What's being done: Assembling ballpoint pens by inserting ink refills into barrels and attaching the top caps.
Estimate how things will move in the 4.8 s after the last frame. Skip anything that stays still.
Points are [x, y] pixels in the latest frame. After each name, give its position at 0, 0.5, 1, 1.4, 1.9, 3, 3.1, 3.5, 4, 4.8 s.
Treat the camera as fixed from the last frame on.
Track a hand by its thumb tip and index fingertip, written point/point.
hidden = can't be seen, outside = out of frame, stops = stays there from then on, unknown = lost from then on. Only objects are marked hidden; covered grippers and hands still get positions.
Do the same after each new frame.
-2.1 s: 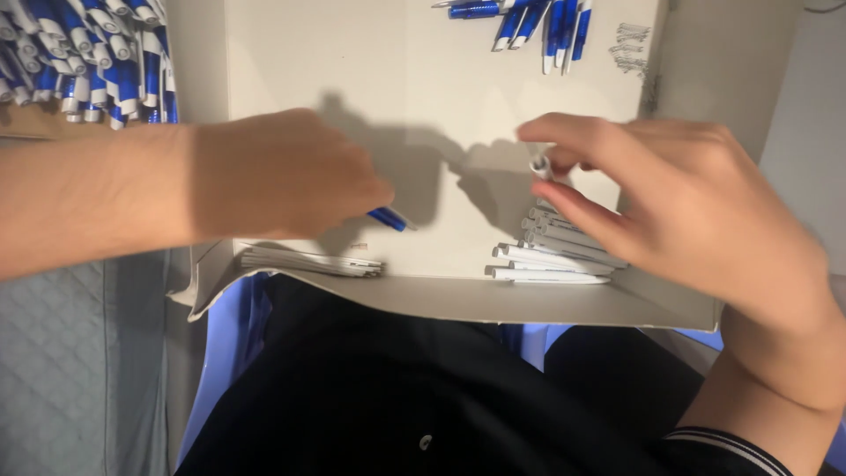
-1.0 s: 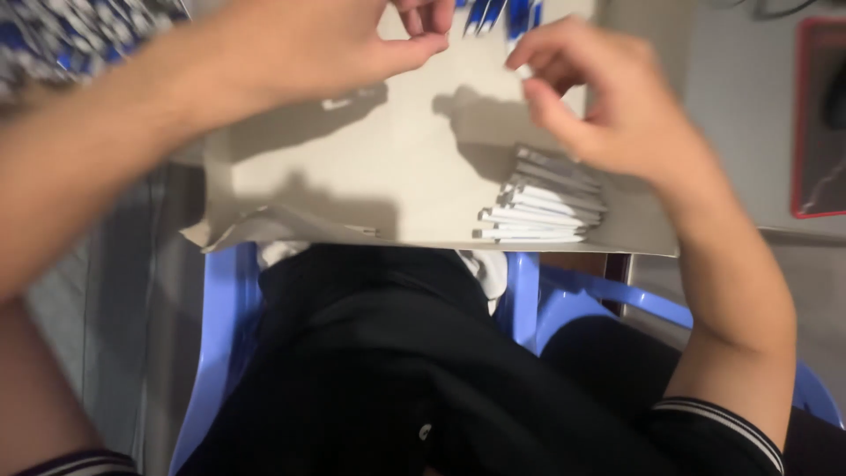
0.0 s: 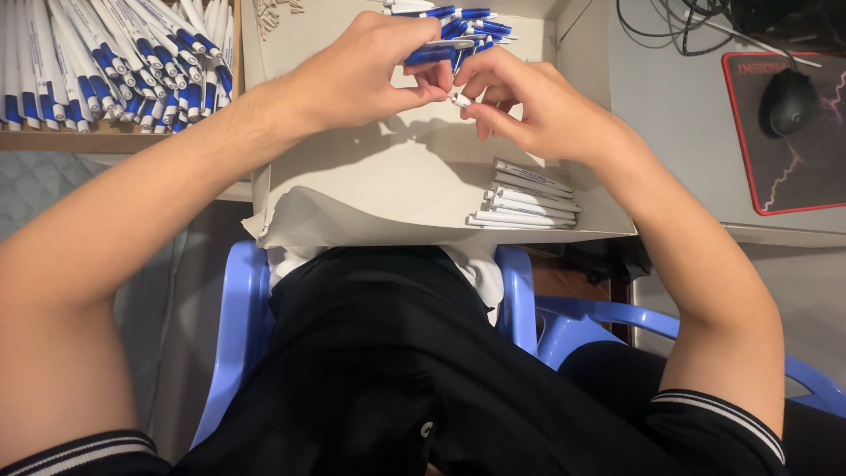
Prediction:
white pen barrel: [461, 100] [462, 101] [475, 90] [484, 73] [488, 66] [487, 98] [486, 104] [505, 138] [480, 148] [462, 142]
blue pen top cap with white clip: [438, 52] [441, 51] [421, 17] [436, 67] [444, 61] [450, 99] [454, 104] [442, 134] [407, 145] [397, 141]
left hand: [444, 91]/[417, 75] [455, 105]/[441, 78] [458, 74]/[451, 38] [436, 77]/[416, 74] [442, 72]/[451, 67] [454, 108]/[443, 116] [458, 119]/[445, 126] [451, 145]/[418, 147] [412, 156]/[391, 158] [405, 153]/[398, 135]
right hand: [473, 108]/[462, 87] [471, 109]/[467, 85] [482, 99]/[463, 81] [503, 80]/[475, 63] [494, 74]/[474, 55] [483, 105]/[507, 81] [480, 118]/[512, 91] [499, 155]/[497, 103] [531, 152]/[523, 139] [517, 146]/[503, 145]

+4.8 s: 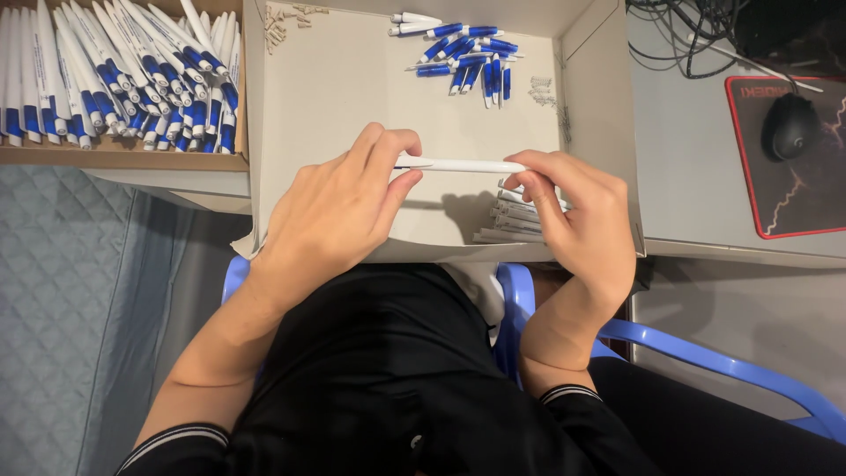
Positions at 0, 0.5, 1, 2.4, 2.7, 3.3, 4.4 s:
left hand: [412, 175]/[405, 156] [413, 169]/[401, 164] [417, 177]/[411, 158] [414, 174]/[413, 163] [412, 174]/[412, 166] [420, 190]/[420, 161] [422, 190]/[423, 165]

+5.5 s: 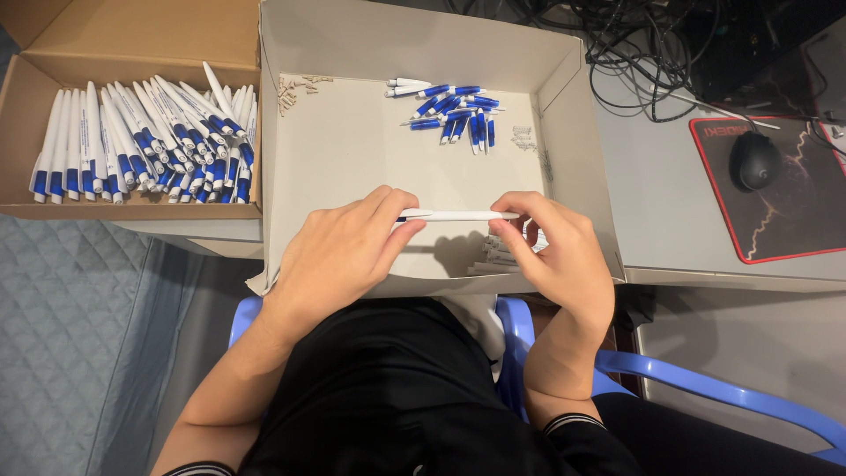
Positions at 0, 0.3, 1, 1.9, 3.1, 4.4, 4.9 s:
white pen barrel: [465, 216] [466, 216] [458, 220] [466, 218] [454, 221] [207, 105] [221, 108]
blue pen top cap with white clip: [407, 216] [406, 217] [408, 217] [405, 218] [401, 220] [178, 142] [212, 143]
left hand: [415, 225]/[412, 210] [417, 232]/[415, 208] [415, 229]/[417, 210] [417, 233]/[416, 208] [417, 234]/[415, 209] [196, 140]/[181, 126] [227, 145]/[216, 131]
right hand: [499, 221]/[496, 212] [499, 220]/[495, 215] [503, 216]/[490, 225] [496, 223]/[489, 216] [498, 220]/[484, 231] stops

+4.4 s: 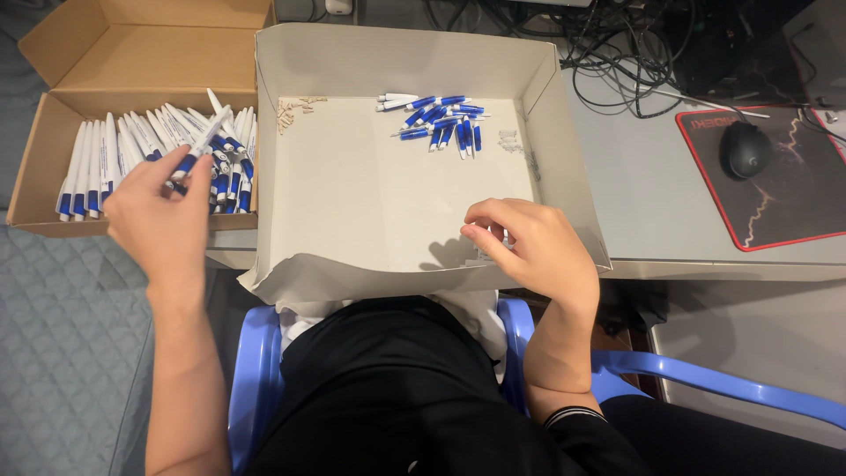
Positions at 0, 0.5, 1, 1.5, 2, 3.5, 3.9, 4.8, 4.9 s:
white pen barrel: [211, 130] [224, 131] [250, 140] [253, 135] [253, 135] [253, 135] [253, 135] hidden hidden
blue pen top cap with white clip: [186, 164] [216, 163] [242, 169] [244, 165] [246, 161] [246, 161] [246, 161] hidden hidden
thin white ink refill: hidden hidden hidden hidden hidden hidden [385, 235] [555, 172] [592, 167]
left hand: [202, 161]/[189, 149] [230, 164]/[220, 152] [247, 179]/[247, 157] [243, 160]/[253, 135] [348, 254]/[352, 244] [370, 254]/[362, 256] [373, 238]/[363, 237] [540, 119]/[540, 107] [535, 108]/[535, 101]
right hand: [472, 227]/[474, 234] [471, 228]/[473, 235] [473, 230]/[473, 236] [473, 230]/[473, 236] [475, 230]/[465, 226] [473, 229]/[465, 226] [474, 228]/[465, 225] [552, 179]/[532, 197] [591, 164]/[568, 190]

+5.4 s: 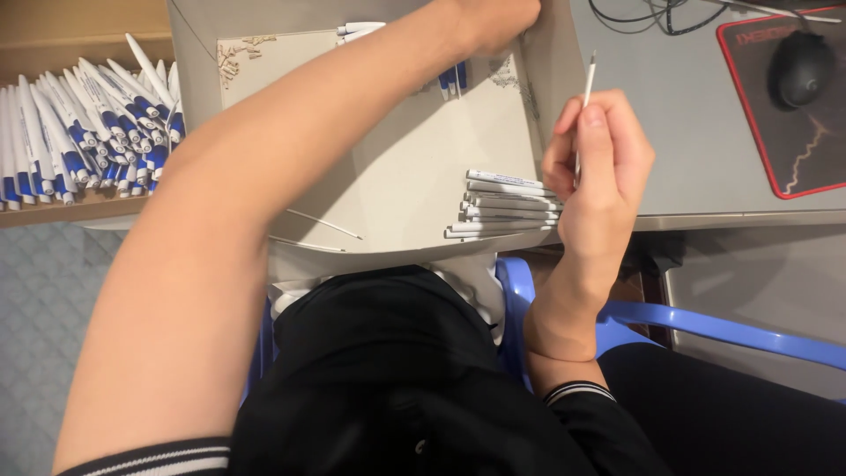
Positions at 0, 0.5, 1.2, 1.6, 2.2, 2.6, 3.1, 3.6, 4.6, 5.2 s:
thin white ink refill: [584, 112] [547, 121] [499, 143] [497, 143] [494, 147] [523, 149] [528, 158] [525, 157] [523, 139] [499, 156]
small metal spring: hidden hidden [464, 120] [468, 123] [481, 124] [490, 125] [494, 133] [494, 133] [497, 121] [460, 136]
white pen barrel: [504, 178] [504, 178] [504, 178] [504, 178] [504, 178] [504, 178] [504, 178] [504, 178] [500, 159] [394, 136]
left hand: [512, 39]/[513, 37] [488, 31]/[491, 37] [449, 86]/[425, 99] [461, 97]/[430, 105] [466, 108]/[439, 114] [452, 123]/[487, 64] unknown
right hand: [593, 111]/[561, 135] [553, 129]/[529, 145] [503, 149]/[484, 161] [501, 148]/[481, 160] [497, 149]/[481, 159] [511, 140]/[513, 145] [518, 150]/[520, 147] [518, 143]/[526, 162] [524, 133]/[523, 146] [489, 151]/[484, 152]

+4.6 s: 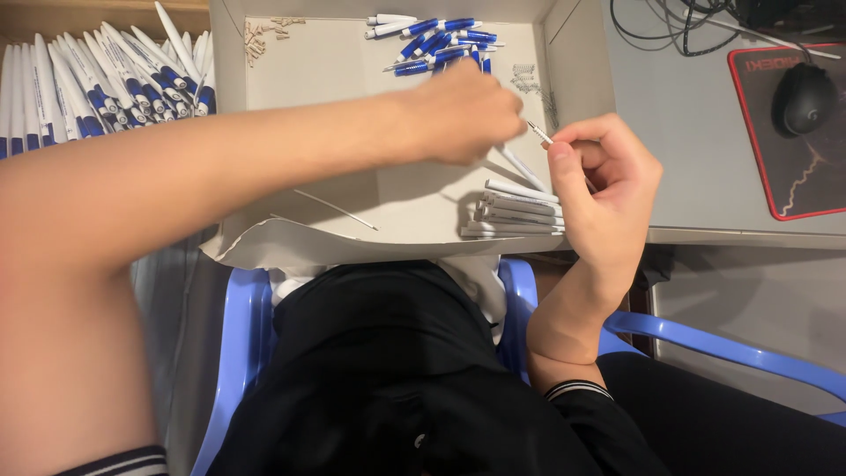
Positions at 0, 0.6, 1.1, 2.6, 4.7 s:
thin white ink refill: [558, 148] [532, 163] [518, 172] hidden hidden
small metal spring: [534, 128] [495, 140] [476, 157] hidden hidden
white pen barrel: [521, 165] [421, 135] [427, 155] [466, 184] [460, 179]
left hand: [476, 127]/[487, 134] [448, 142]/[453, 135] [454, 164]/[456, 159] [475, 180]/[473, 175] [369, 48]/[383, 48]
right hand: [560, 142]/[557, 155] [522, 157]/[519, 157] [505, 166]/[498, 167] [498, 184]/[521, 137] [485, 185]/[496, 198]

